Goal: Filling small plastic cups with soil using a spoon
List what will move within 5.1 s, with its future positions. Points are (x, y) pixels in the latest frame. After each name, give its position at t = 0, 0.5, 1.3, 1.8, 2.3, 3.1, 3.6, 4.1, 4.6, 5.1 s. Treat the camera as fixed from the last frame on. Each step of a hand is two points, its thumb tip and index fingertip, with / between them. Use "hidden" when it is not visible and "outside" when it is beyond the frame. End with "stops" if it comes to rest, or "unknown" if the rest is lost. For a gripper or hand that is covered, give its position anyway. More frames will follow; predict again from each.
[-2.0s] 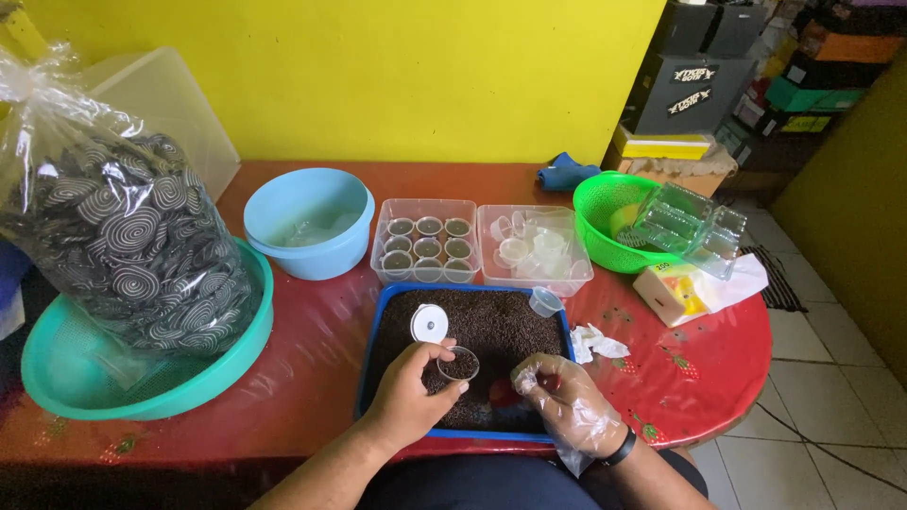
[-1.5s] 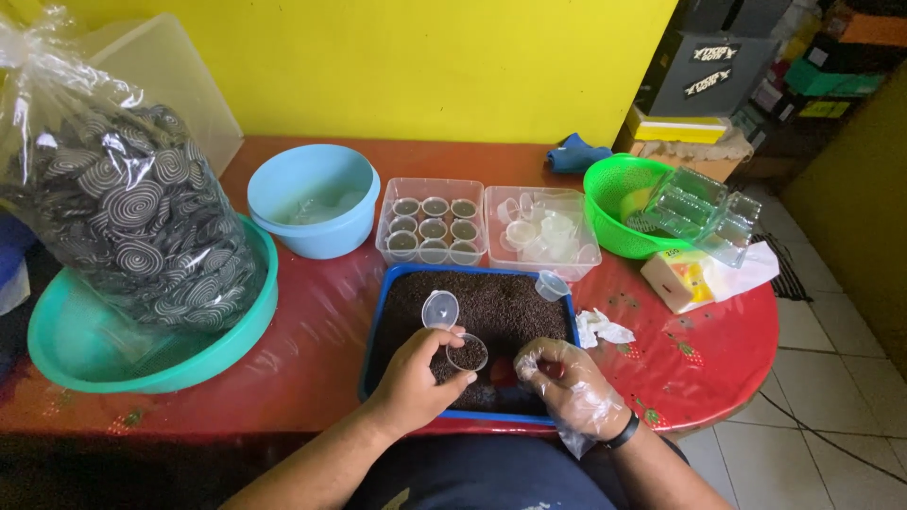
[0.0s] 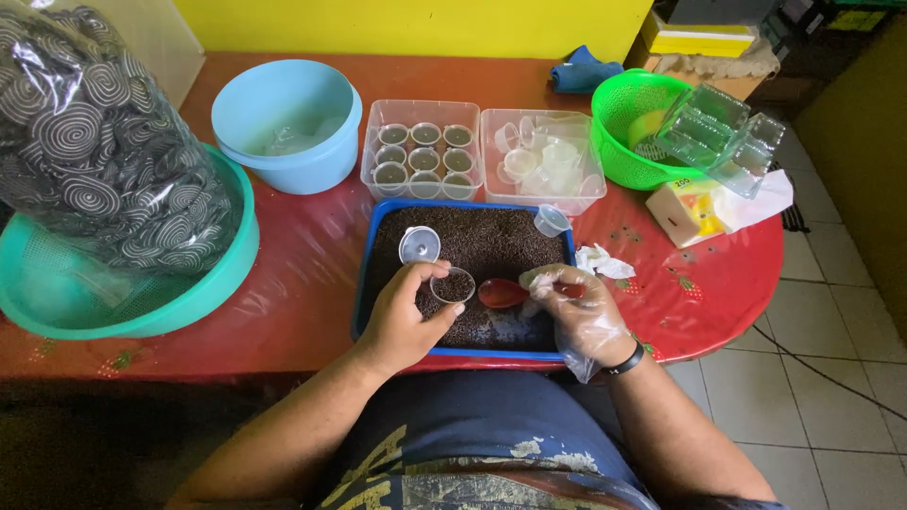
red plastic spoon: (522, 293) (496, 275) (503, 303) (517, 274) (506, 304) (517, 276) (517, 267) (501, 302) (517, 278) (525, 275)
right hand: (531, 287)/(530, 280) (508, 292)/(518, 284) (508, 297)/(506, 287) (524, 274)/(531, 265) (513, 292)/(515, 288) (521, 269)/(525, 259) (529, 275)/(527, 271) (509, 292)/(506, 286) (530, 268)/(525, 263) (535, 265)/(536, 262)

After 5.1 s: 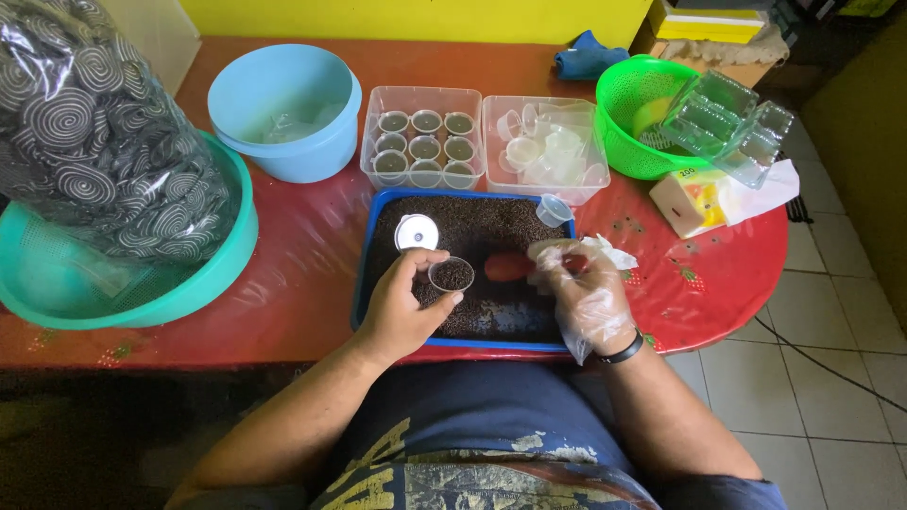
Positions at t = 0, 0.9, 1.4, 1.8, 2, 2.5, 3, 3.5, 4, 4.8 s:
red plastic spoon: (527, 265) (525, 253) (518, 286) (500, 291) (505, 284) (510, 250) (504, 288) (524, 259) (531, 253) (512, 264)
right hand: (537, 255)/(538, 251) (537, 248)/(533, 244) (525, 274)/(521, 272) (506, 279)/(498, 278) (513, 269)/(507, 267) (527, 254)/(521, 247) (512, 272)/(507, 273) (536, 245)/(528, 250) (538, 263)/(538, 261) (544, 279)/(523, 273)

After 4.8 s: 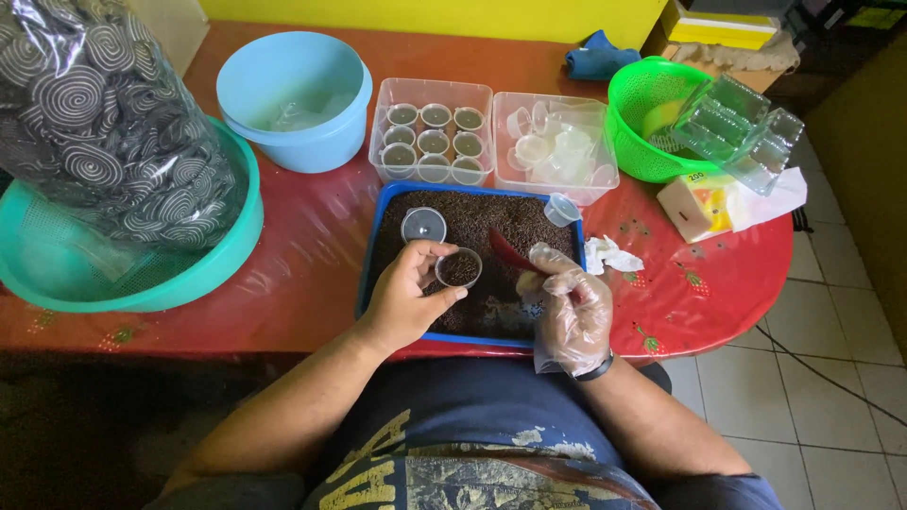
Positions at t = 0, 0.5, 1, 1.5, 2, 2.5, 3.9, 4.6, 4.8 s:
red plastic spoon: (522, 261) (515, 261) (490, 280) (511, 273) (489, 288) (527, 302) (511, 262) (522, 299) (521, 290)
right hand: (553, 278)/(532, 271) (545, 274)/(528, 269) (530, 295)/(511, 283) (549, 285)/(524, 275) (512, 304)/(500, 296) (536, 296)/(533, 287) (531, 278)/(525, 280) (531, 293)/(526, 286) (530, 285)/(526, 276)

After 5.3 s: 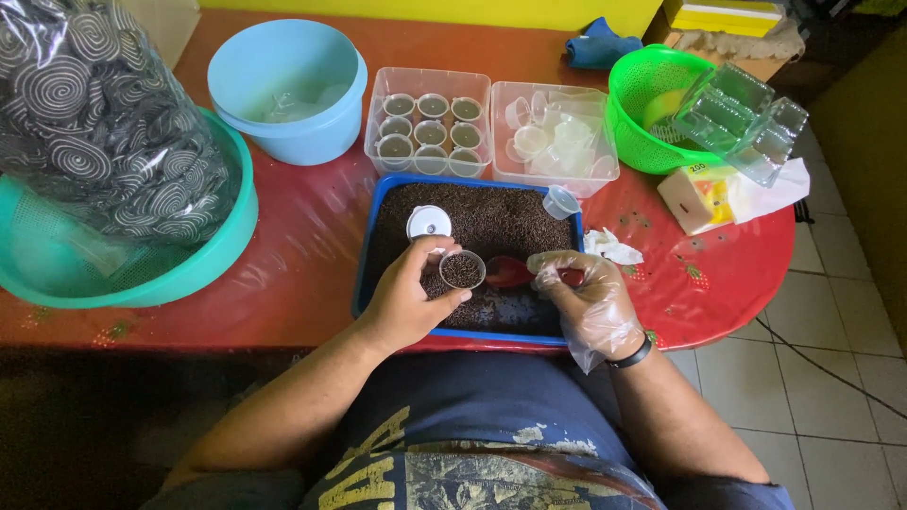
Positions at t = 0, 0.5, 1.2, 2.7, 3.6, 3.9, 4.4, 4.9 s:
small clear plastic cup with hinged lid: (462, 271) (463, 272) (463, 276) (467, 276) (468, 278) (474, 282) (475, 291) (472, 295)
red plastic spoon: (529, 273) (511, 262) (514, 270) (532, 272) (524, 303) (504, 300) hidden hidden
left hand: (465, 293)/(449, 240) (463, 295)/(449, 239) (466, 298)/(454, 242) (468, 299)/(457, 245) (472, 299)/(466, 253) (478, 299)/(472, 274) (482, 304)/(479, 273) (479, 311)/(470, 286)
right hand: (541, 271)/(535, 262) (527, 273)/(521, 276) (531, 283)/(531, 276) (558, 268)/(556, 271) (542, 310)/(531, 295) (511, 310)/(510, 269) (475, 299)/(473, 272) (480, 309)/(477, 274)

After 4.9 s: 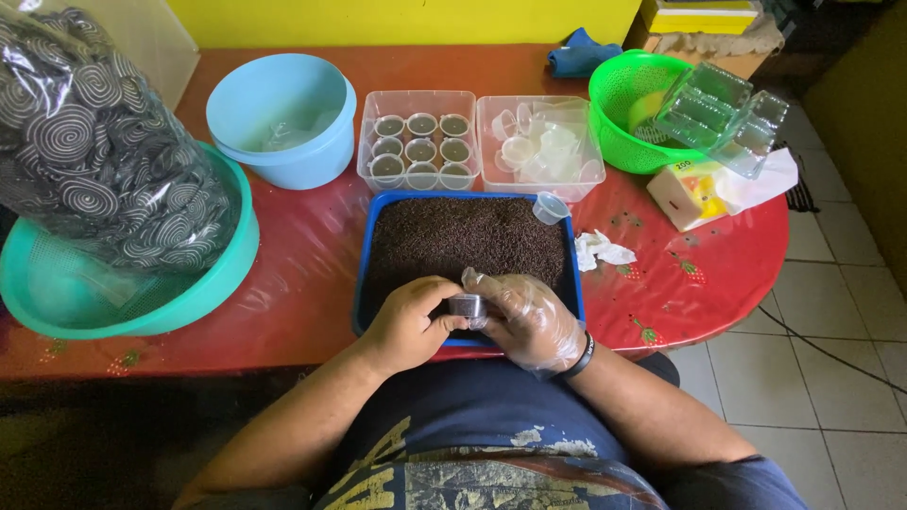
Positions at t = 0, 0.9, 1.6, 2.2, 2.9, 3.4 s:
right hand: (473, 317)/(467, 283) (474, 319)/(474, 280) (473, 313)/(473, 282) (474, 320)/(472, 286) (477, 311)/(477, 286) (486, 304)/(484, 274)

